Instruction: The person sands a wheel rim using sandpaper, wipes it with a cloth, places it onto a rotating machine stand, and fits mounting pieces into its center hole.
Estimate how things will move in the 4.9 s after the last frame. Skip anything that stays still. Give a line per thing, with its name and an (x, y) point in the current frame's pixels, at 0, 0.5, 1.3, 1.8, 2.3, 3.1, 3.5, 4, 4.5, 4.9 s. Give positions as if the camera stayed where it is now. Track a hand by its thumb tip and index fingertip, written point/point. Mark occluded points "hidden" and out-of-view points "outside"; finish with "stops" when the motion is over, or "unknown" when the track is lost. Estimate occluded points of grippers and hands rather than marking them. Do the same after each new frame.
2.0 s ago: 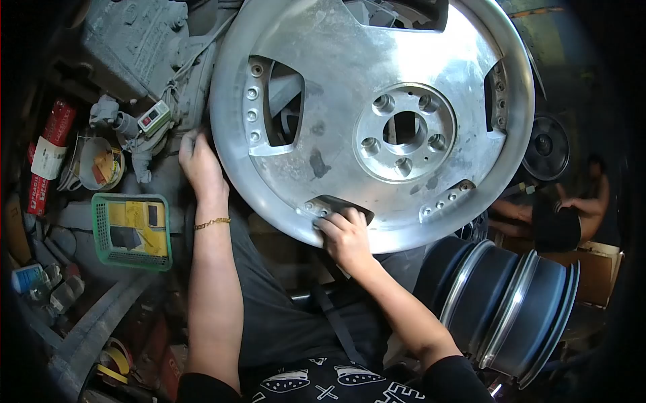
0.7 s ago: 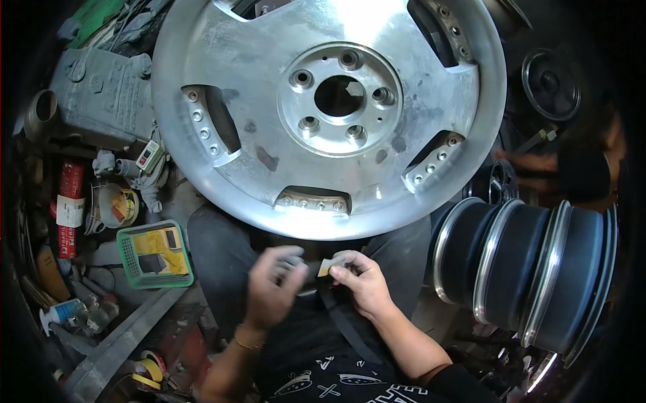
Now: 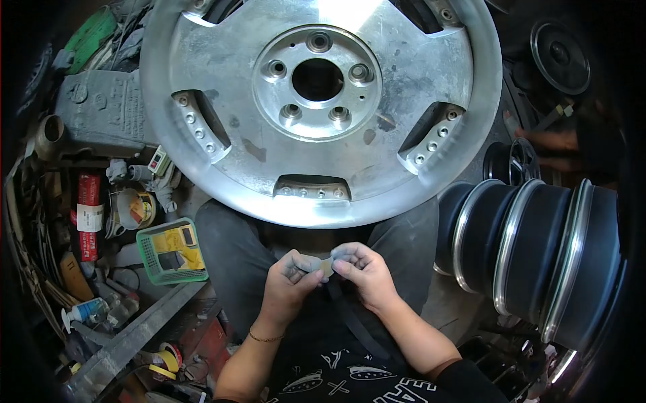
small folded yellow-backed sandpaper: (325, 268) (323, 270) (313, 200) (327, 201) (341, 201) (337, 199) hidden hidden hidden hidden
left hand: (322, 272)/(312, 270) (325, 274)/(314, 266) (306, 211)/(314, 206) (326, 214)/(340, 204) (326, 211)/(339, 206) (323, 211)/(339, 202) (326, 213)/(337, 208) (303, 213)/(316, 205) (322, 219)/(334, 211) (312, 214)/(324, 207)
right hand: (336, 259)/(333, 255) (329, 271)/(329, 264) (432, 223)/(433, 216) (426, 219)/(427, 214) stops

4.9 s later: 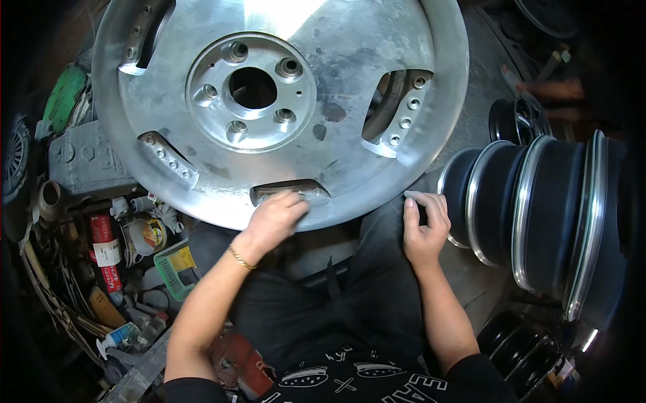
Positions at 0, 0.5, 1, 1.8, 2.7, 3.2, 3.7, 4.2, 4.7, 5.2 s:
dark gray sandpaper piece: (188, 277) (188, 277) (188, 277) (188, 277) (188, 277) (188, 277) (188, 277) (188, 277) (183, 279) (182, 290)
left hand: (293, 218)/(303, 209) (310, 215)/(320, 207) (285, 220)/(295, 209) (298, 221)/(310, 209) (284, 221)/(292, 213) (276, 223)/(281, 217) (259, 230)/(261, 220) (206, 283)/(204, 282) (194, 275)/(194, 280) (184, 302)/(178, 289)
right hand: (410, 202)/(410, 196) (411, 203)/(411, 196) (413, 203)/(413, 197) (412, 203)/(413, 198) (418, 204)/(419, 199) (420, 206)/(422, 201) (420, 203)/(419, 197) (411, 191)/(414, 190) (417, 193)/(419, 188) (222, 301)/(202, 294)

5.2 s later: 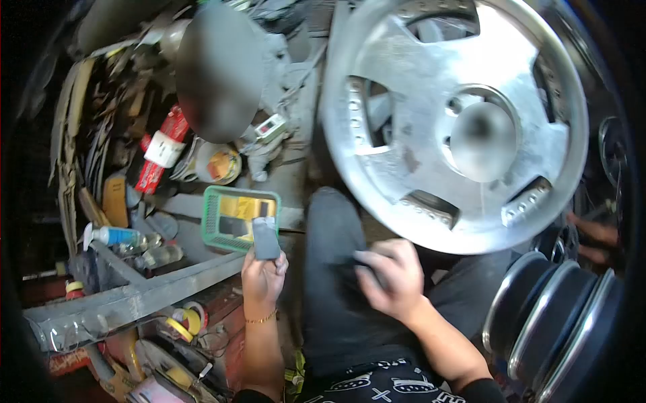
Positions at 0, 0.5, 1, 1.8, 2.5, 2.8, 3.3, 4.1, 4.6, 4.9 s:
dark gray sandpaper piece: (265, 239) (403, 289) (412, 212) (400, 213) stops
left hand: (267, 252)/(267, 236) (391, 288)/(393, 277) (294, 140)/(297, 140) (307, 123)/(311, 121) (313, 120)/(320, 120) stops
right hand: (369, 272)/(363, 256) (411, 296)/(413, 283) (414, 223)/(414, 210) (411, 226)/(399, 206) (417, 228)/(403, 208) (416, 227)/(403, 208) stops

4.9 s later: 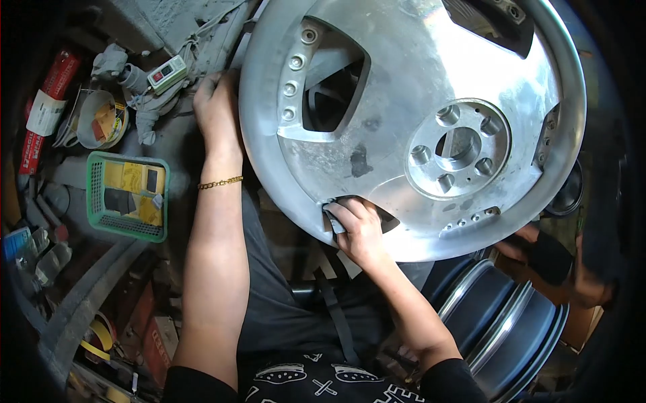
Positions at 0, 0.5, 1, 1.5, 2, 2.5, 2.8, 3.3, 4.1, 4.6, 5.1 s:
right hand: (339, 228)/(328, 204) (334, 228)/(328, 204) (334, 230)/(328, 204) (337, 232)/(325, 207) (336, 235)/(324, 208) (335, 232)/(324, 207) (335, 229)/(326, 206) (337, 224)/(329, 204) (330, 222)/(327, 201) (329, 218)/(328, 201) (334, 222)/(330, 204)

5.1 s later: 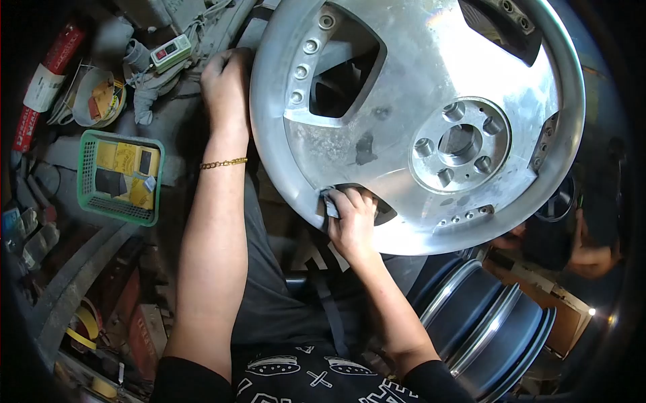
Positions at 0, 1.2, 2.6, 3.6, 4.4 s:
dark gray sandpaper piece: (330, 206) (333, 215) (342, 222) (376, 284) (371, 234)
left hand: (240, 50)/(250, 54) (241, 49)/(251, 53) (240, 50)/(249, 53) (382, 291)/(375, 276) (366, 236)/(374, 232)
right hand: (331, 211)/(328, 192) (339, 225)/(333, 201) (348, 227)/(344, 211) (366, 298)/(381, 285) (430, 262)/(431, 257)

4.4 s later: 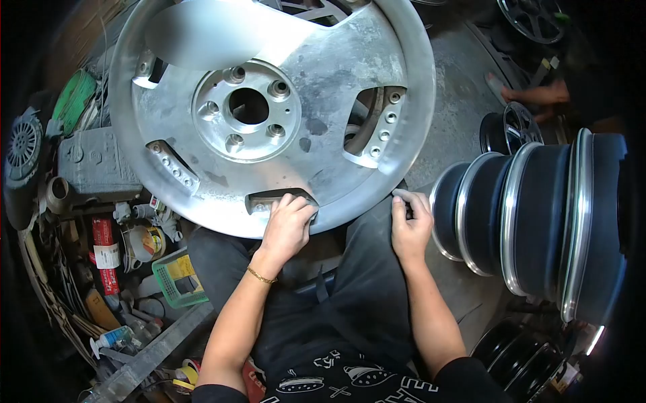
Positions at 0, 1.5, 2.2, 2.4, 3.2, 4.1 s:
dark gray sandpaper piece: (311, 217) (311, 215) (299, 219) (298, 222) (293, 219) (291, 223)
left hand: (306, 221)/(313, 213) (300, 220)/(310, 209) (293, 222)/(306, 212) (289, 223)/(301, 212) (290, 223)/(296, 212) (286, 228)/(298, 214)

